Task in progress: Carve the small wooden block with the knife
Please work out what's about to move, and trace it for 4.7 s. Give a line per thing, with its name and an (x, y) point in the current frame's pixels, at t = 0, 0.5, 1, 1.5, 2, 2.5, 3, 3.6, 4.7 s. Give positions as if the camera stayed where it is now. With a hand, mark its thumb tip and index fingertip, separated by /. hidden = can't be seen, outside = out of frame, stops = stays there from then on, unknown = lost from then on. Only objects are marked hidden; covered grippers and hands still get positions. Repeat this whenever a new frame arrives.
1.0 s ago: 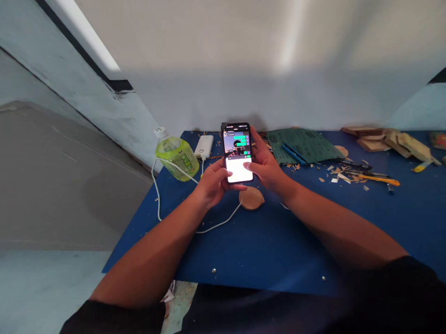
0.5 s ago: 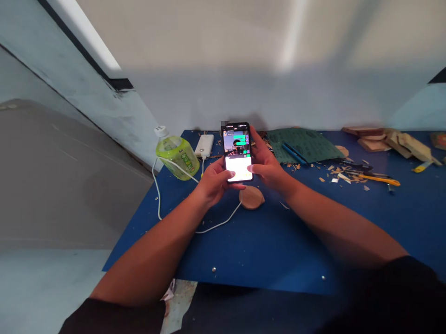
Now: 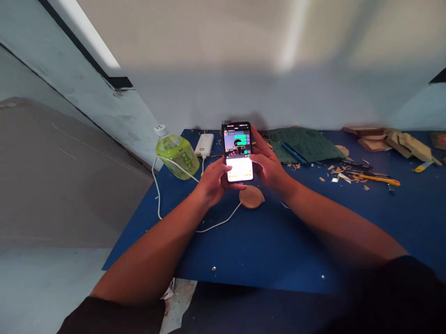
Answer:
left hand: (233, 167)/(239, 157) (233, 165)/(239, 157) (236, 177)/(240, 160) (233, 176)/(239, 159) (236, 166)/(239, 158) (234, 172)/(239, 159) (232, 170)/(239, 158) (232, 174)/(238, 159) (239, 169)/(240, 160)
right hand: (249, 158)/(251, 127) (250, 170)/(250, 127) (246, 173)/(250, 125) (243, 172)/(250, 126) (248, 173)/(249, 127) (245, 169)/(250, 126) (249, 161)/(250, 127) (245, 169)/(250, 127) (248, 172)/(249, 128)

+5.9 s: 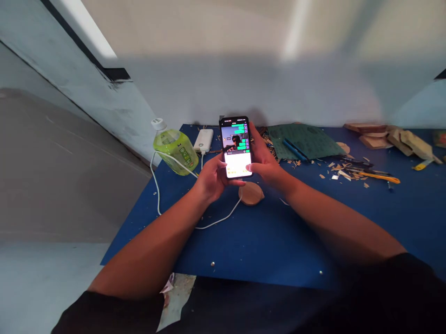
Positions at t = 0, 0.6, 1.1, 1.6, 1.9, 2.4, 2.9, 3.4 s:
left hand: (228, 165)/(238, 151) (228, 166)/(238, 151) (238, 165)/(239, 155) (238, 164)/(238, 155) (230, 166)/(237, 154) (233, 169)/(237, 156) (233, 170)/(238, 156) (231, 158)/(239, 153)

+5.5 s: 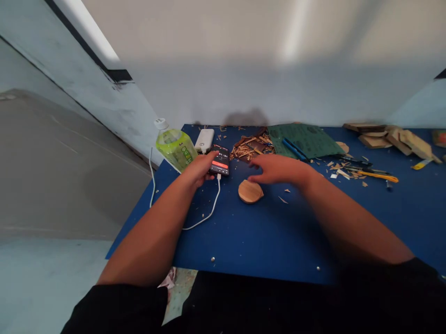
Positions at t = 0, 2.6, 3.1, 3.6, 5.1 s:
small round wooden block: (250, 191) hidden (250, 176) (252, 185) (260, 197)
thin carving knife: hidden (294, 159) (286, 158) (289, 160) (273, 179)
left hand: (221, 152)/(221, 160) (268, 240)/(274, 202) (250, 169)/(257, 164) (249, 175)/(261, 176) (276, 215)/(266, 190)
right hand: (248, 187)/(248, 174) (295, 161)/(291, 161) (289, 163)/(285, 164) (289, 166)/(282, 167) (275, 185)/(269, 192)

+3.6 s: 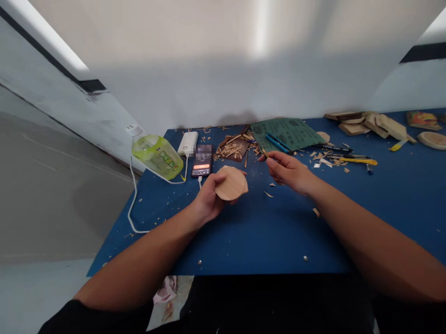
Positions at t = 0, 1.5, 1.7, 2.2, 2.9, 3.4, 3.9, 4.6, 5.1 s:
small round wooden block: (231, 184) (244, 195) (235, 186) (237, 190) (236, 185) (233, 188) (237, 194) (233, 183) (235, 189)
thin carving knife: (267, 155) (253, 176) (253, 172) (246, 187) (250, 179) (248, 179) (244, 193) (250, 172) (246, 184)
left hand: (227, 174)/(242, 174) (258, 211)/(249, 187) (251, 201)/(244, 181) (254, 201)/(247, 186) (250, 194)/(242, 188) (249, 196)/(243, 187) (253, 204)/(243, 198) (245, 192)/(237, 187) (247, 199)/(247, 192)
right hand: (266, 161)/(261, 163) (254, 182)/(252, 189) (256, 179)/(253, 186) (250, 191)/(258, 194) (253, 180)/(262, 180) (251, 187)/(254, 194) (248, 197)/(255, 202) (256, 175)/(265, 179) (250, 191)/(258, 199)

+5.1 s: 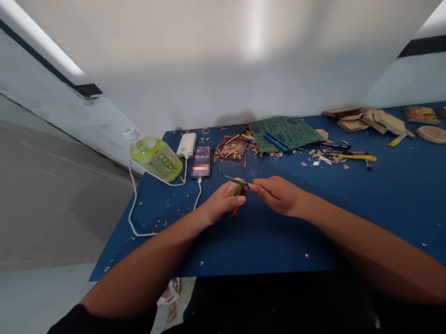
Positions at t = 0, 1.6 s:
small round wooden block: (234, 189) (220, 181)
thin carving knife: (245, 184) (262, 152)
left hand: (246, 199)/(246, 192) (234, 189)/(232, 182)
right hand: (250, 190)/(258, 198) (266, 158)/(273, 168)

